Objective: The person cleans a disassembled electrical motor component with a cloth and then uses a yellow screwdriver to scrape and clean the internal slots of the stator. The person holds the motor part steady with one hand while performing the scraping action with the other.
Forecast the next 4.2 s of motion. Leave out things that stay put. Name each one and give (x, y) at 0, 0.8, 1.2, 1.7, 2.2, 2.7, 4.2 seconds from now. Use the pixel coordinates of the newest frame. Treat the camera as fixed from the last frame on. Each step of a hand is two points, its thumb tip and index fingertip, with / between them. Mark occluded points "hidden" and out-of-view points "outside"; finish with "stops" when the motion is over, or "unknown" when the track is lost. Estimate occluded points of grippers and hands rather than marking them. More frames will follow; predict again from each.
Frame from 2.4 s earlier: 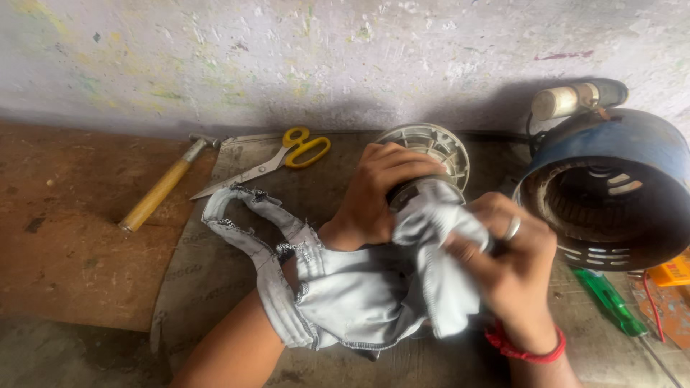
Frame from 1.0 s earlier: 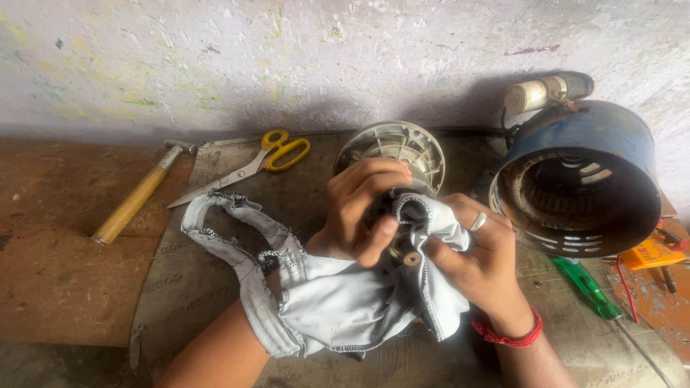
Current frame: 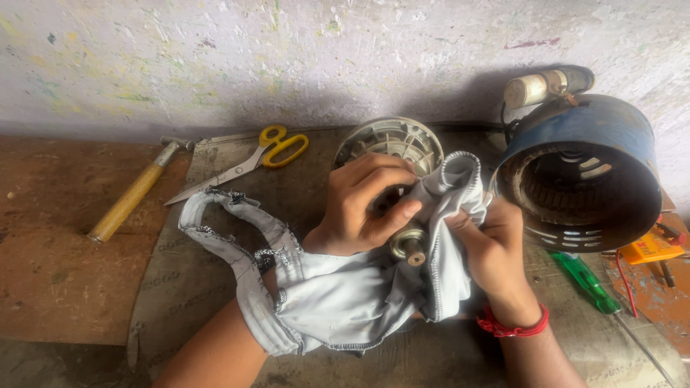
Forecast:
left hand: (420, 203)/(409, 181) (390, 209)/(406, 177) (401, 196)/(411, 173) (396, 177)/(406, 174) (396, 211)/(410, 183) (400, 200)/(412, 179) (393, 185)/(394, 189)
right hand: (449, 213)/(440, 209) (432, 244)/(423, 215) (436, 255)/(421, 215) (427, 241)/(424, 238) (422, 242)/(421, 243) (427, 259)/(425, 230) (464, 251)/(435, 213)

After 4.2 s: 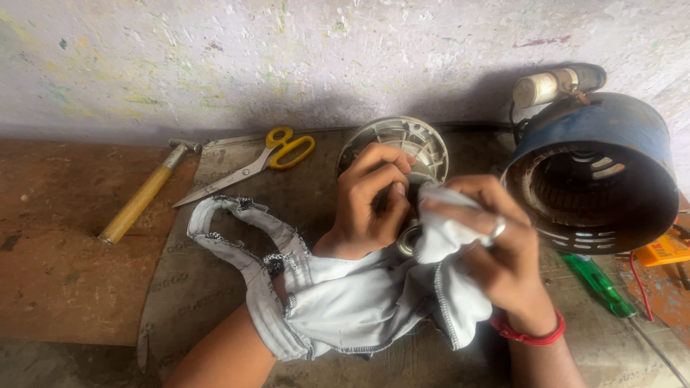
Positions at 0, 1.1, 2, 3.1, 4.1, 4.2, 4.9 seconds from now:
yellow screwdriver: hidden hidden hidden (456, 213) (469, 188) (492, 166) (530, 271)
left hand: (397, 186)/(398, 190) (395, 188)/(398, 189) (406, 191)/(412, 183) (404, 187)/(415, 164) (394, 194)/(400, 174) (393, 195)/(408, 174) (403, 192)/(415, 173)
right hand: (469, 251)/(439, 213) (451, 263)/(447, 260) (395, 349)/(378, 312) (519, 150)/(501, 149) (483, 220)/(493, 228) (509, 196)/(509, 200) (477, 234)/(482, 230)

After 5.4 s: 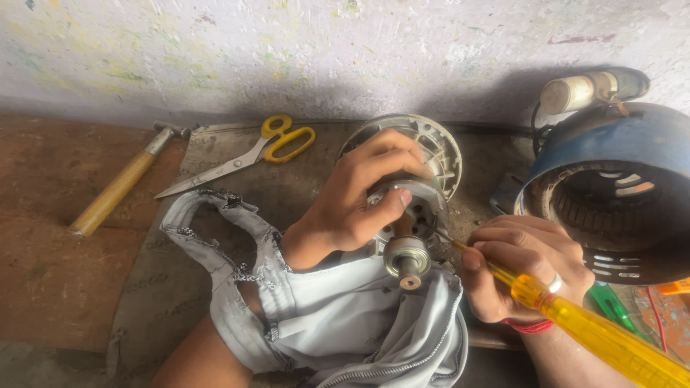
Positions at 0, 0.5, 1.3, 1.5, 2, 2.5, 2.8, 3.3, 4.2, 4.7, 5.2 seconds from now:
metal motor rotor with end cover: (405, 192) (405, 192) (410, 192) (412, 192) (417, 192) (424, 193) stops
yellow screwdriver: (536, 296) (495, 313) (565, 281) (545, 274) (561, 248) (566, 267) (551, 248) (564, 256) (461, 383) (449, 373) (459, 381)
right hand: (470, 243)/(487, 245) (451, 250)/(468, 259) (493, 230)/(501, 239) (481, 226)/(491, 236) (487, 217)/(495, 224) (485, 236)/(500, 243) (473, 226)/(488, 233) (483, 231)/(498, 236) (431, 312)/(442, 313) (418, 319)/(428, 304) (426, 304)/(432, 298)

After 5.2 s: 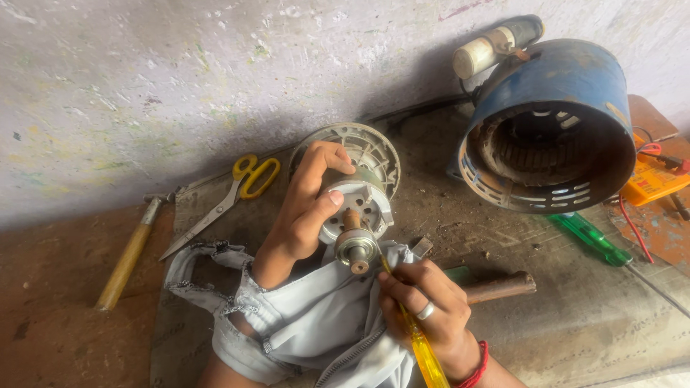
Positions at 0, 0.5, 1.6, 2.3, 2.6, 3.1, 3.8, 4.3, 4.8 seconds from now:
yellow screwdriver: (416, 336) (425, 333) (383, 278) (380, 272) (433, 299) (459, 274) (470, 277) stops
right hand: (389, 281)/(386, 274) (396, 282)/(396, 280) (388, 247)/(368, 211) (381, 240)/(369, 211) (405, 233)/(411, 233) (492, 250)/(473, 201) (400, 260)/(404, 245) (377, 235)/(365, 211) (371, 230)/(364, 208)

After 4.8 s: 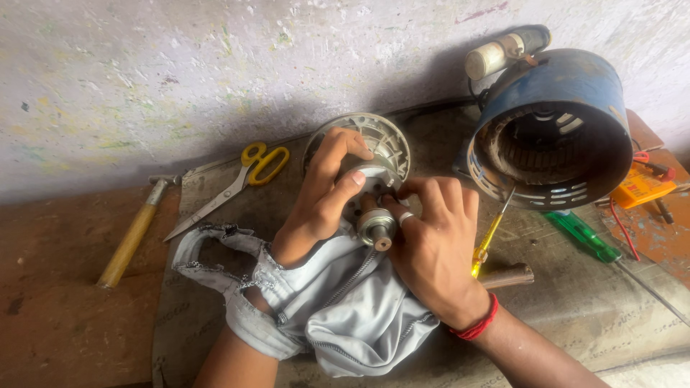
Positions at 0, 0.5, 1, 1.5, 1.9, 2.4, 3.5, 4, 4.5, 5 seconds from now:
light grey cloth: (334, 296) (338, 300) (332, 307) (333, 305) (332, 308) (360, 309) (347, 320) (361, 332) (367, 319) (360, 337)
metal motor rotor with end cover: (367, 174) (366, 178) (363, 181) (362, 181) (363, 185) (331, 201) (317, 256) (317, 256) (325, 251) (279, 233)
left hand: (359, 179)/(365, 157) (360, 180)/(365, 158) (359, 182)/(372, 160) (357, 183)/(381, 166) (361, 193)/(377, 171) (338, 190)/(352, 170) (292, 236)/(289, 217) (265, 361)/(268, 341) (363, 299)/(285, 223) (310, 243)/(290, 240)
right hand: (388, 215)/(383, 194) (420, 236)/(431, 226) (392, 314)/(385, 289) (390, 247)/(391, 227) (389, 279)/(384, 264) (491, 289)/(498, 286) (406, 341)/(396, 327) (452, 351)/(417, 337) (380, 378)/(381, 358) (414, 379)/(408, 367)

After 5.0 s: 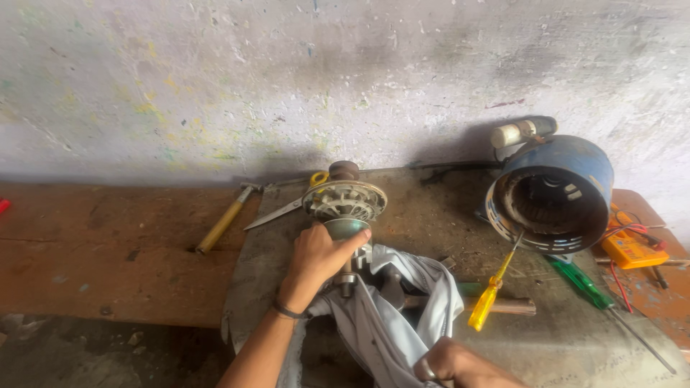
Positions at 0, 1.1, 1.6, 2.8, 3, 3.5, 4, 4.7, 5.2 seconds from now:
light grey cloth: (383, 321) (430, 307) stops
metal motor rotor with end cover: (345, 224) (377, 223) (361, 240) (371, 233) stops
yellow screwdriver: (495, 282) (502, 279) (538, 258) (503, 226) (495, 208) (495, 213) (482, 212) (480, 227) (482, 228)
left hand: (366, 234)/(347, 234) (387, 222)/(345, 192) (341, 170)/(337, 170) (333, 199)/(376, 164) (329, 202)/(371, 164) (344, 204)/(375, 170) (346, 203)/(376, 170) (376, 210)/(382, 198) (384, 214)/(387, 203)
right hand: (421, 361)/(416, 354) (509, 287)/(500, 269) (553, 240)/(547, 236) (447, 218)/(436, 211) (430, 204)/(429, 203) (425, 207)/(431, 207) (419, 208)/(423, 208) (410, 212)/(417, 209) (408, 213)/(400, 205)

